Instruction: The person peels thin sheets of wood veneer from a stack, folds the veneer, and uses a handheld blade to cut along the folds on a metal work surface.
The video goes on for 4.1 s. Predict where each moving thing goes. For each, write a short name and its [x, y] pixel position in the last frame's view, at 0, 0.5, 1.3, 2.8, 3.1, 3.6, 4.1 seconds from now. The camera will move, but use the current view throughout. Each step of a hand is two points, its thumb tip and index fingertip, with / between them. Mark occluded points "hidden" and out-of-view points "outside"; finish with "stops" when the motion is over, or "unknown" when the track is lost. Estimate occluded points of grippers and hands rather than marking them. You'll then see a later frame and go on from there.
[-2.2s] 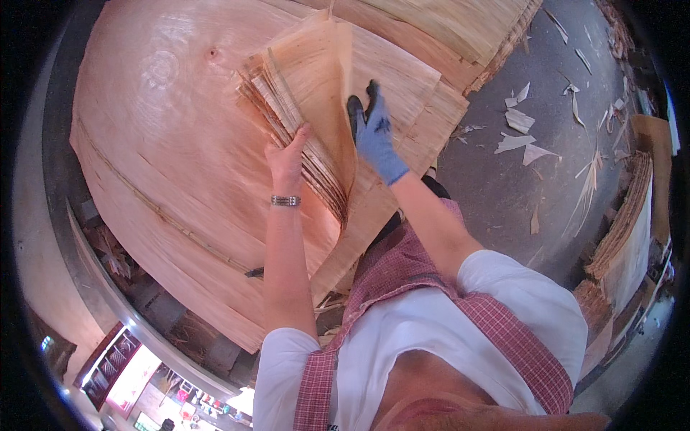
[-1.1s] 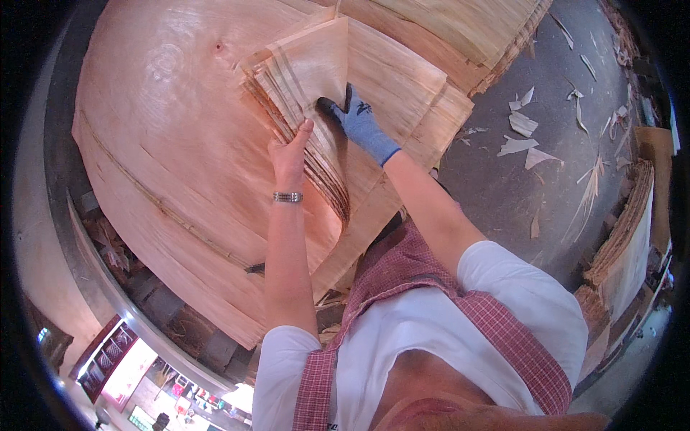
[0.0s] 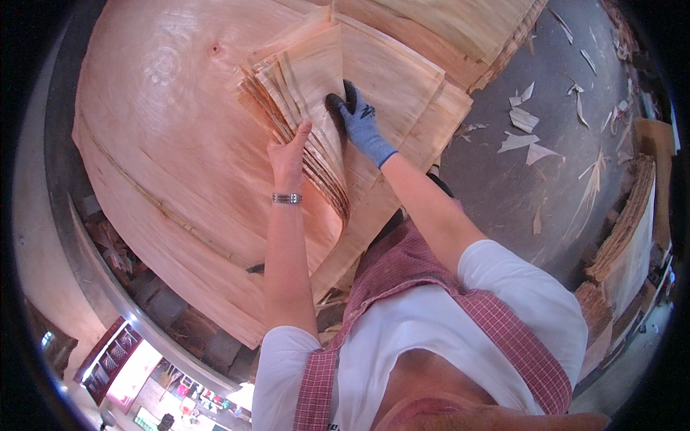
left hand: [308, 123]/[297, 116] [304, 123]/[296, 117] [302, 124]/[297, 122] [297, 121]/[291, 115] [295, 120]/[291, 116] [292, 122]/[282, 114] [291, 120]/[285, 113]
right hand: [333, 100]/[347, 83] [339, 146]/[347, 113] [324, 172]/[328, 133] [327, 152]/[341, 117] [341, 118]/[359, 90] [360, 118]/[376, 93] [312, 121]/[338, 95]

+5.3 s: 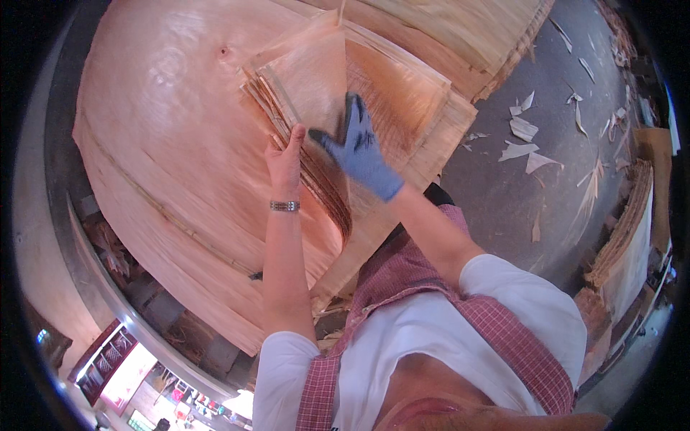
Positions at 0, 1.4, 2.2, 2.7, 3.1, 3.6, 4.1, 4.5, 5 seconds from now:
right hand: [319, 134]/[347, 97] [321, 115]/[356, 89] [318, 114]/[346, 93] [311, 141]/[339, 99] [341, 115]/[368, 95] [315, 121]/[346, 96] [314, 164]/[330, 120] [339, 112]/[355, 100] [317, 118]/[347, 95]

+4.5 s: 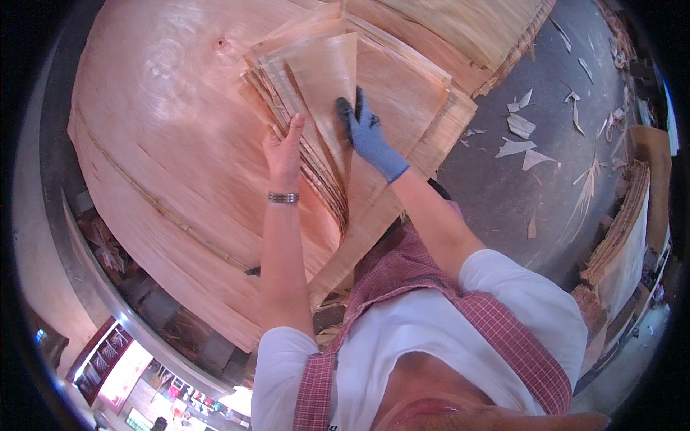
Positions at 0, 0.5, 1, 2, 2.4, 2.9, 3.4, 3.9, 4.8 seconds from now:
right hand: [340, 105]/[355, 94] [317, 111]/[347, 89] [315, 139]/[338, 103] [330, 106]/[353, 89] [308, 144]/[333, 103] [324, 97]/[346, 82] [319, 111]/[351, 84] [321, 175]/[325, 138] [310, 133]/[343, 97]

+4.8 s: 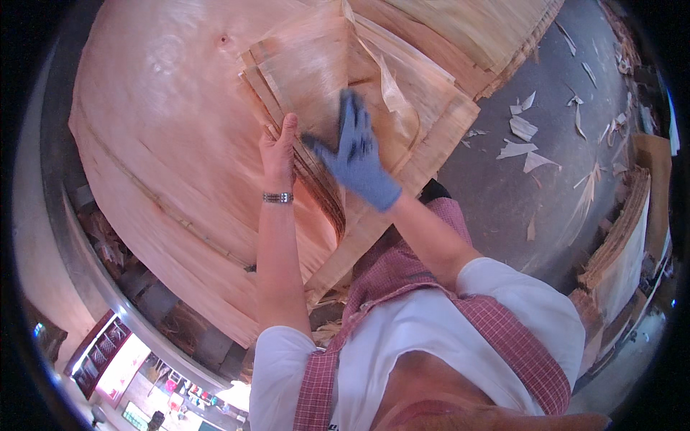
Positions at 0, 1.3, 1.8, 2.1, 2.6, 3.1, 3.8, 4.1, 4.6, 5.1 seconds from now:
bundle of thin wood veneer sheets: [275, 112] [274, 112] [272, 111] [273, 111] [274, 111] [272, 106] [272, 109] [266, 113] [247, 108] [222, 115]
left hand: [291, 117]/[289, 113] [288, 117]/[286, 112] [285, 117]/[283, 115] [286, 117]/[287, 117] [280, 119]/[280, 123] [277, 121]/[277, 124] [279, 120]/[280, 118] [275, 122]/[274, 117] [247, 143]/[252, 146] [210, 171]/[189, 172]
right hand: [314, 131]/[348, 97] [352, 113]/[364, 96] [305, 121]/[336, 88] [327, 114]/[339, 93] [348, 111]/[352, 98] [308, 115]/[347, 79] [318, 155]/[356, 105] [318, 114]/[343, 85] [420, 149]/[425, 136] [310, 193]/[308, 144]

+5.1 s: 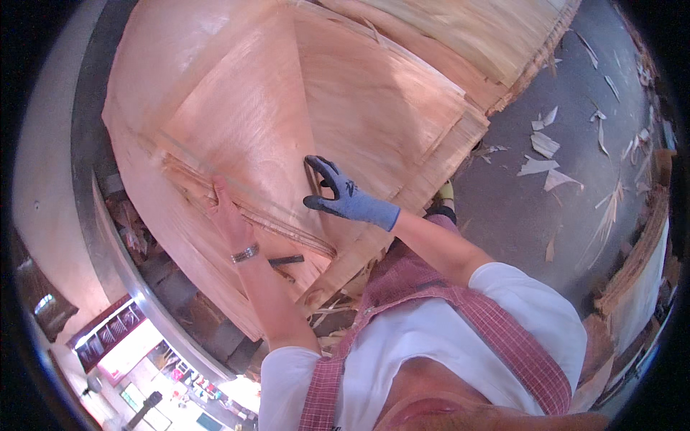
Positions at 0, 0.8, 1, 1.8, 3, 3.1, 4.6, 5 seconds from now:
bundle of thin wood veneer sheets: [232, 129] [283, 166] [279, 183] [310, 225] [324, 221] [327, 222] [339, 224] [340, 228]
left hand: [219, 178]/[203, 177] [333, 240]/[345, 237] [325, 260]/[349, 252] [307, 261]/[318, 253] [312, 264]/[319, 261] [315, 262]/[320, 261] [327, 272]/[325, 265] [329, 270]/[326, 261]
right hand: [309, 203]/[312, 158] [380, 182]/[379, 174] [377, 168]/[366, 165] [387, 169]/[390, 165] [395, 169]/[395, 153] [394, 170]/[395, 153] [417, 166]/[411, 155] [420, 176]/[417, 164]

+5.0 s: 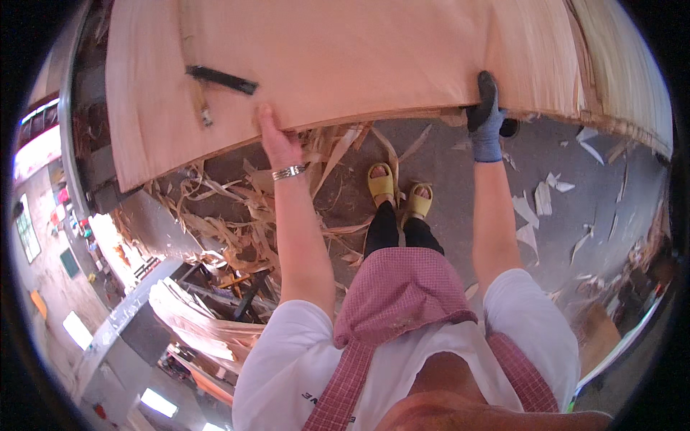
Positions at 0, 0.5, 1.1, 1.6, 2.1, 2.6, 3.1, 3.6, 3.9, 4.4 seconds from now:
bundle of thin wood veneer sheets: [329, 59] [306, 39] [324, 3] outside outside outside outside outside outside outside
flat wooden applicator stick: hidden hidden hidden [498, 129] [498, 129] [498, 129] [498, 129] [476, 133] [482, 124] [491, 144]
left hand: [264, 104]/[268, 94] [262, 110]/[281, 101] [323, 125]/[317, 125] [452, 113]/[460, 39] [425, 10]/[412, 10] outside [358, 14]/[362, 21] [343, 7]/[347, 17] [354, 12]/[355, 20] outside
right hand: [467, 92]/[480, 75] [493, 75]/[494, 69] [499, 79]/[501, 82] [487, 52]/[512, 57] [502, 79]/[512, 50] [530, 57]/[531, 48] [539, 134]/[542, 136] [460, 124]/[458, 131] [467, 131]/[468, 136] [479, 160]/[475, 160]

